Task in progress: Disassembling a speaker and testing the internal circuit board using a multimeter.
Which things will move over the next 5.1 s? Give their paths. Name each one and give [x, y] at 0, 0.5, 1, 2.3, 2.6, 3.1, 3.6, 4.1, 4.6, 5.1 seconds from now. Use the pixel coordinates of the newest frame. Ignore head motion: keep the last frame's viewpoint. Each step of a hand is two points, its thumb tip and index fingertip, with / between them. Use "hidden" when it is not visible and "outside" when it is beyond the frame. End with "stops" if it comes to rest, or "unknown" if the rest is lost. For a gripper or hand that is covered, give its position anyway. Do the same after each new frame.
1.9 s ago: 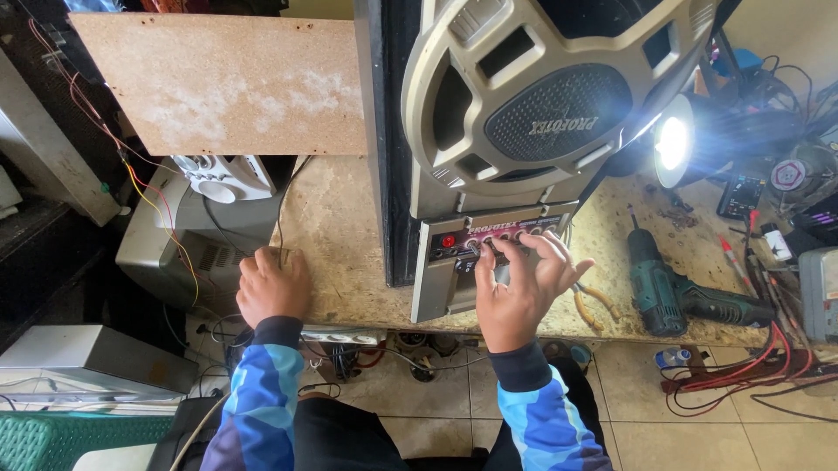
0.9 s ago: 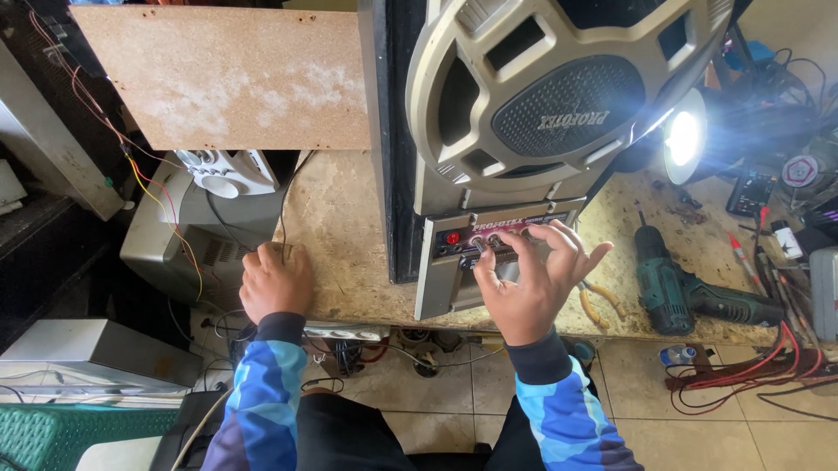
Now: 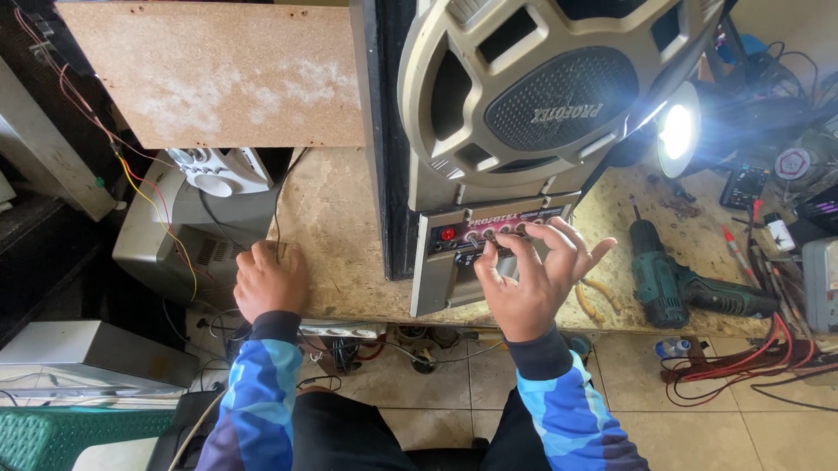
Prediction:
left hand: [297, 250]/[270, 254] [298, 245]/[269, 251] [296, 246]/[267, 246] [300, 251]/[275, 254] [299, 251]/[275, 254] [416, 279]/[406, 258] [436, 246]/[443, 252] [436, 252]/[429, 263] stops
right hand: [493, 240]/[497, 243] [694, 220]/[705, 223] [734, 214]/[723, 223] [471, 240]/[479, 242] [466, 241]/[475, 243] [466, 242]/[472, 243] [467, 247]/[475, 249] stops

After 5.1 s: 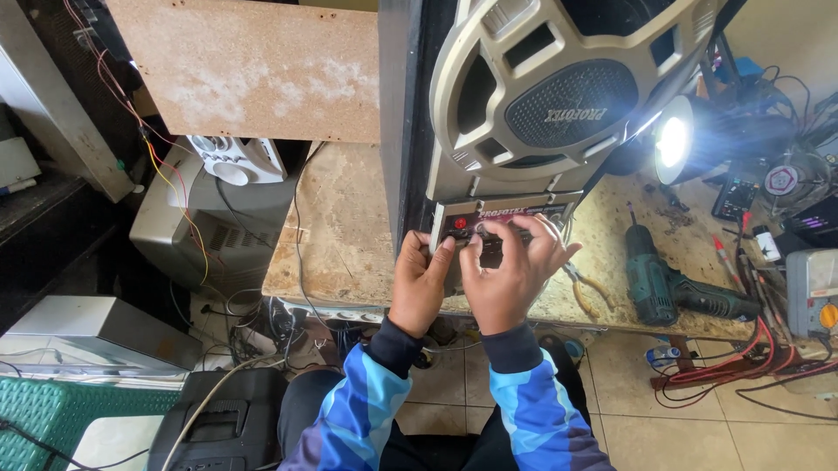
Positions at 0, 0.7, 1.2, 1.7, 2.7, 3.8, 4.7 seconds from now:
small metal nut: [479, 229] [481, 228] [482, 228] [483, 228] [483, 228] [535, 247] hidden
left hand: [444, 243]/[439, 251] [369, 230]/[357, 225] [367, 230]/[357, 228] [367, 230]/[357, 229] [367, 229]/[357, 228] [363, 232]/[356, 231] [409, 242]/[399, 233]
right hand: [477, 239]/[484, 234] [482, 234]/[484, 232] [482, 234]/[485, 231] [484, 234]/[487, 231] [483, 235]/[488, 233] [537, 246]/[545, 255] [643, 226]/[629, 217]

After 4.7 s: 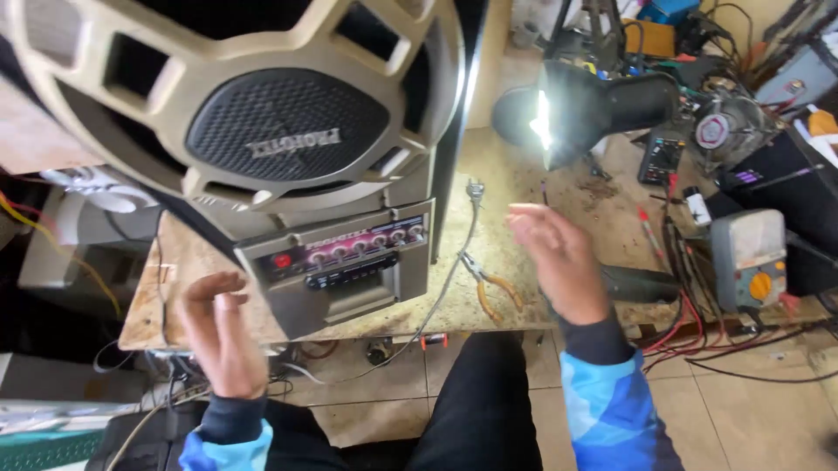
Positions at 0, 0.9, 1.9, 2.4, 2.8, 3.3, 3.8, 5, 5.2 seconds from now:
left hand: [226, 291]/[224, 278] [317, 277]/[273, 270] [319, 283]/[267, 277] [316, 284]/[271, 286] [309, 286]/[272, 282] [306, 287]/[267, 281] [315, 278]/[271, 282] [311, 273]/[235, 277] [313, 275]/[266, 289]
right hand: [518, 227]/[507, 214] [422, 235]/[422, 228] [411, 243]/[416, 229] [416, 242]/[423, 234] [328, 287]/[329, 277] [323, 282]/[319, 279] [334, 270]/[333, 267] [410, 249]/[413, 242] [404, 253]/[408, 248]

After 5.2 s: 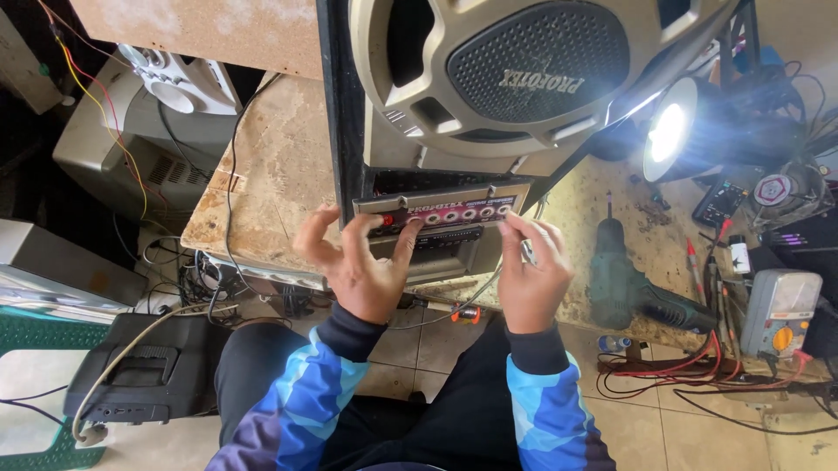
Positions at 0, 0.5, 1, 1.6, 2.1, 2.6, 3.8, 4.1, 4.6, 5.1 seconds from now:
silver speaker control panel: [443, 233] [441, 234] [439, 232] [435, 233] [413, 236] [413, 236] [438, 236] [435, 245] [428, 271] [432, 270]
left hand: [412, 221]/[371, 222] [424, 217]/[421, 219] [425, 217]/[429, 216] [443, 247]/[437, 241] [662, 253]/[653, 247] [644, 222]/[659, 217] [381, 270]/[349, 228] [370, 249]/[360, 220] [351, 248]/[349, 225] [358, 250]/[354, 232]
right hand: [502, 224]/[508, 220] [474, 226]/[471, 218] [470, 231]/[467, 221] [560, 221]/[561, 215] [663, 230]/[666, 225] [709, 234]/[712, 226] [502, 228]/[504, 206] [500, 239]/[502, 225] [488, 306]/[491, 277] [552, 265]/[517, 270]

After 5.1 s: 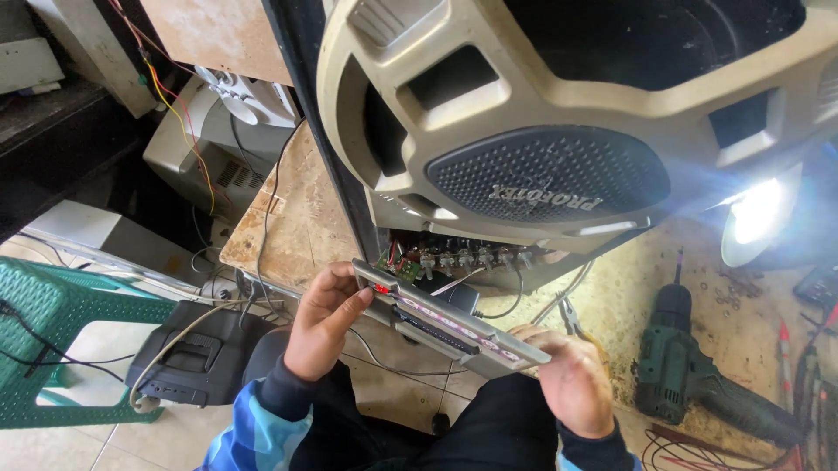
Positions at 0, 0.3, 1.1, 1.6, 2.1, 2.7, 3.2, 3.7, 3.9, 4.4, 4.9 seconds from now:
silver speaker control panel: [445, 322] [448, 321] [434, 340] [424, 346] [427, 341] [423, 333] [420, 335] [394, 353] [388, 350] stops
brown circuit board with potentiometers: [469, 254] [458, 253] [464, 256] [462, 260] [460, 260] [462, 256] [463, 257] [461, 265] [454, 264] [451, 261] [450, 269]
left hand: [367, 294]/[364, 276] [368, 295]/[360, 277] [357, 293]/[353, 277] [348, 287]/[344, 280] [351, 288]/[345, 278] [343, 299]/[338, 280] [309, 281]/[343, 281] [301, 266]/[333, 276] [301, 259]/[333, 272] [301, 256]/[332, 267] [304, 254]/[331, 256]
right hand: [572, 353]/[529, 350] [510, 267]/[491, 252] [492, 271]/[486, 252] [472, 295]/[469, 288] [469, 300]/[469, 289] [472, 304]/[468, 283] [489, 293]/[468, 282] [480, 306]/[462, 298] [474, 307]/[458, 297] [470, 309]/[458, 292] [503, 331]/[543, 301]

